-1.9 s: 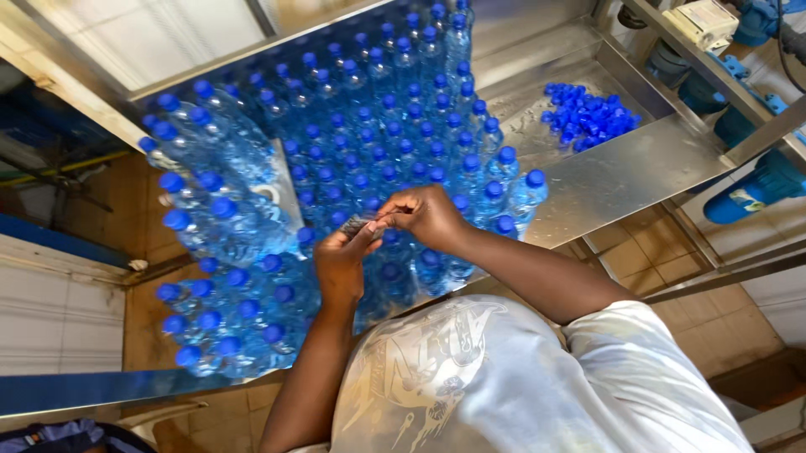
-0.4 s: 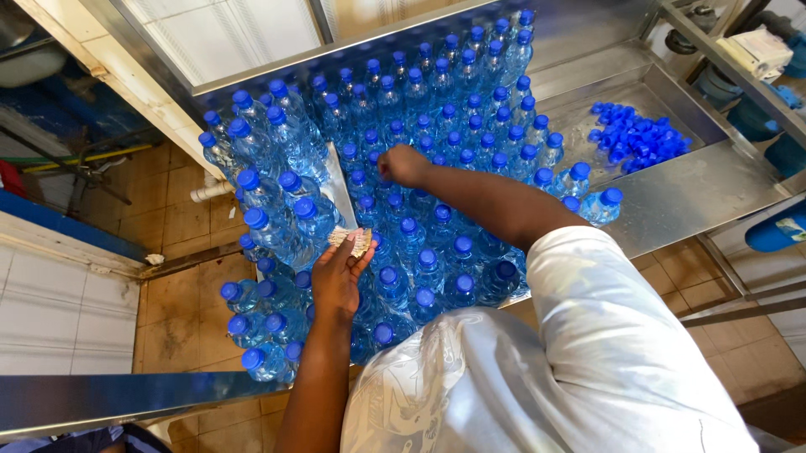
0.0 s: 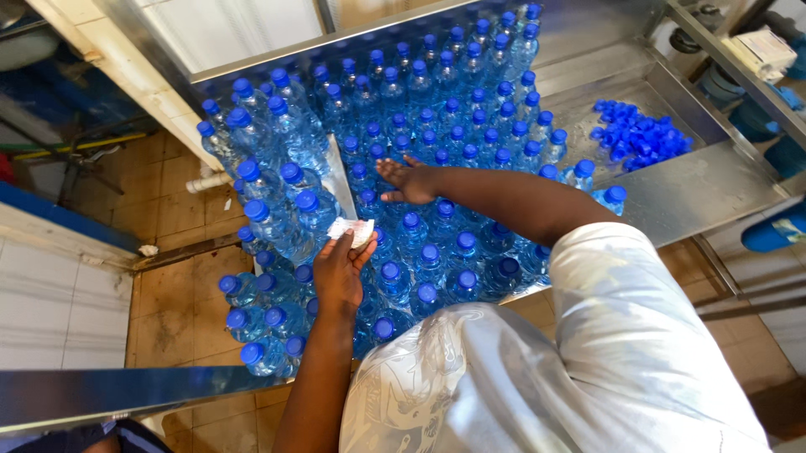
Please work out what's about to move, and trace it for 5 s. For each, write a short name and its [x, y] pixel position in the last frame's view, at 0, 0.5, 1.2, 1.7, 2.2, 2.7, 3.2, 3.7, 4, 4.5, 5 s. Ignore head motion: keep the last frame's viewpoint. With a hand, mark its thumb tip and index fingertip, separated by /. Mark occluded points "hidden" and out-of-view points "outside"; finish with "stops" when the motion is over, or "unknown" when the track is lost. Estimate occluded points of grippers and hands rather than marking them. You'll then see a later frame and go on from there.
right hand: [371, 207]/[369, 174] [359, 235]/[353, 221] [375, 191]/[362, 192] [345, 178]/[340, 164] [337, 197]/[336, 166] [346, 237]/[342, 223] [357, 222]/[345, 211] [371, 234]/[358, 230] [368, 157]/[365, 148] [363, 151]/[362, 137] [351, 177]/[348, 137]

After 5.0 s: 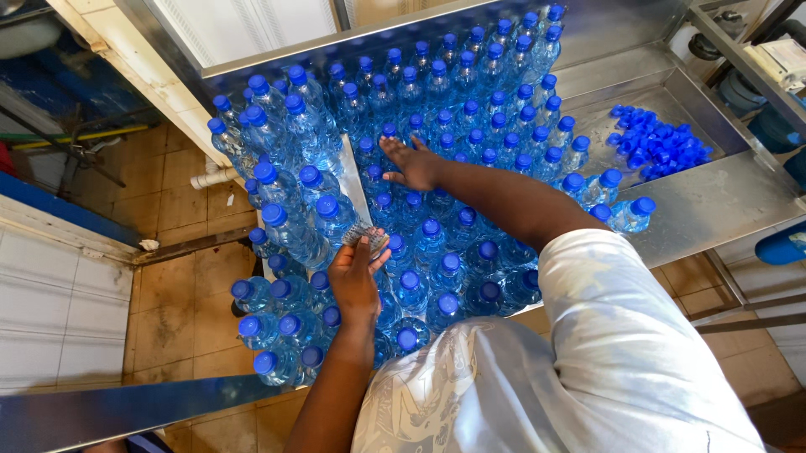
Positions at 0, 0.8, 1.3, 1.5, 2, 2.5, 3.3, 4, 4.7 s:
right hand: [369, 181]/[366, 140] [363, 232]/[362, 228] [368, 238]/[366, 230] [373, 232]/[371, 225] [373, 155]/[367, 150] [356, 147]/[353, 133] [357, 161]/[349, 133] [373, 235]/[374, 228] [386, 247]/[381, 241]

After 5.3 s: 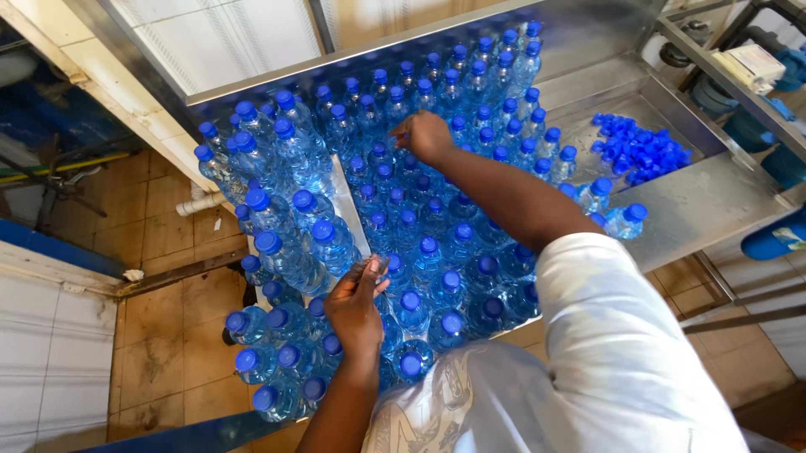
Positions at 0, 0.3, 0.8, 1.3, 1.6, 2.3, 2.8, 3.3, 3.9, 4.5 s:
stack of clear plastic cap seals: [370, 268] [372, 268] [376, 272] [374, 267] [491, 311] [628, 292] [652, 253] [534, 245] [414, 224] [412, 221]
left hand: [377, 268]/[378, 263] [379, 271]/[379, 266] [380, 274]/[382, 269] [378, 267]/[381, 261] [499, 316]/[501, 314] [640, 290]/[620, 305] [642, 262]/[637, 267] [530, 254]/[529, 260] [414, 225]/[419, 219] [411, 220]/[412, 220]
right hand: [383, 151]/[381, 141] [370, 151]/[371, 143] [349, 177]/[367, 141] [351, 198]/[344, 149] [498, 340]/[506, 302] [634, 300]/[645, 290] [671, 257]/[683, 254] [579, 258]/[571, 249] [436, 204]/[432, 192] [436, 221]/[430, 202]

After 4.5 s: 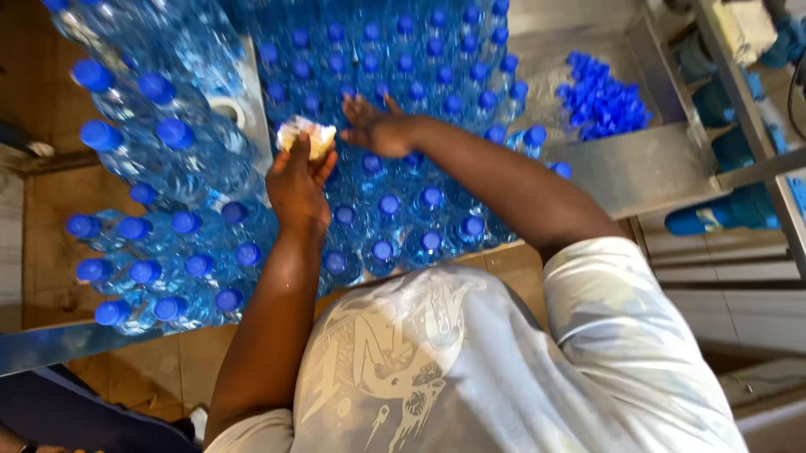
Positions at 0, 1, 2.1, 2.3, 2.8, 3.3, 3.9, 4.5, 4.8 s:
stack of clear plastic cap seals: [306, 136] [331, 137] [335, 139] [332, 138] [318, 127] [326, 131] [324, 131] [319, 138] [321, 139]
left hand: [302, 135]/[309, 134] [347, 138]/[344, 140] [344, 137]/[345, 138] [338, 135]/[342, 136] [317, 126]/[323, 126] [325, 131]/[334, 126] [336, 127]/[339, 125] [334, 138]/[335, 139] [339, 135]/[339, 139]
right hand: [336, 141]/[341, 116] [345, 128]/[346, 114] [391, 124]/[381, 117] [388, 128]/[380, 109] [363, 142]/[374, 127] [373, 126]/[386, 118] [327, 134]/[331, 120] [351, 138]/[334, 142] [346, 135]/[323, 135]

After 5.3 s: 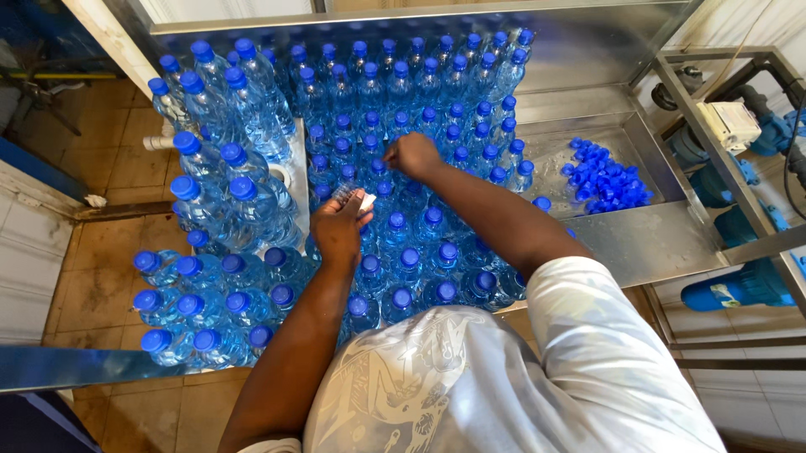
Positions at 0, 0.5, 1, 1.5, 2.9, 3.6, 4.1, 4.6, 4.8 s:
left hand: [363, 190]/[363, 192] [360, 190]/[361, 190] [360, 191]/[362, 191] [359, 193]/[361, 191] [371, 192]/[374, 190] [375, 197]/[375, 198] [363, 191]/[366, 190] [346, 196]/[362, 188] [349, 193]/[362, 185]
right hand: [374, 171]/[371, 166] [365, 169]/[362, 165] [366, 171]/[366, 161] [357, 206]/[364, 173] [377, 206]/[380, 184] [379, 195]/[377, 188] [405, 160]/[401, 152] [394, 159]/[396, 139] [384, 189]/[401, 154]

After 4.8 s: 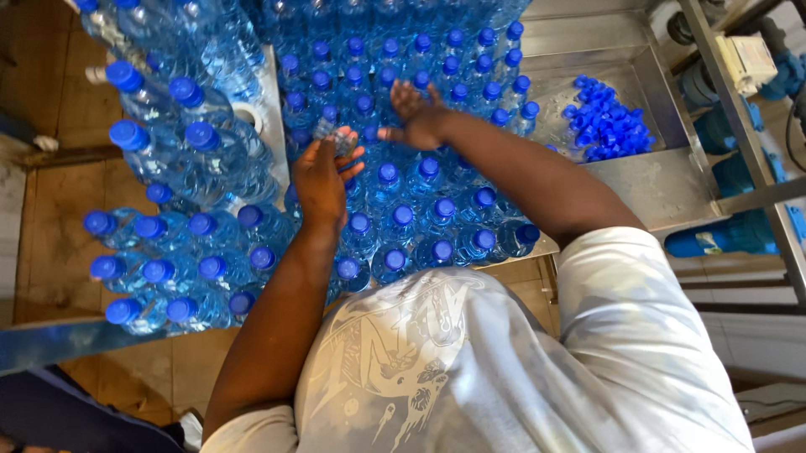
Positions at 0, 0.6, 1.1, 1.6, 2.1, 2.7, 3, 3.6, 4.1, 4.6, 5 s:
stack of clear plastic cap seals: [335, 137] [329, 140] [335, 151] [322, 141] [316, 144] [328, 139] [341, 142] [348, 159] [342, 159] [332, 151] [341, 150]
left hand: [332, 145]/[346, 134] [347, 141]/[347, 138] [344, 148]/[344, 146] [315, 135]/[326, 126] [306, 133]/[324, 130] [330, 140]/[335, 134] [351, 141]/[354, 137] [360, 155]/[357, 151] [356, 150]/[356, 143] [332, 146]/[347, 137] [336, 144]/[343, 131]
right hand: [371, 138]/[389, 96] [349, 140]/[347, 130] [374, 149]/[348, 142] [340, 77]/[335, 73] [337, 71]/[335, 58] [319, 90]/[336, 48] [357, 153]/[355, 135] [386, 165]/[360, 158] [380, 81]/[380, 75] [369, 87]/[369, 61] [367, 107]/[384, 47]

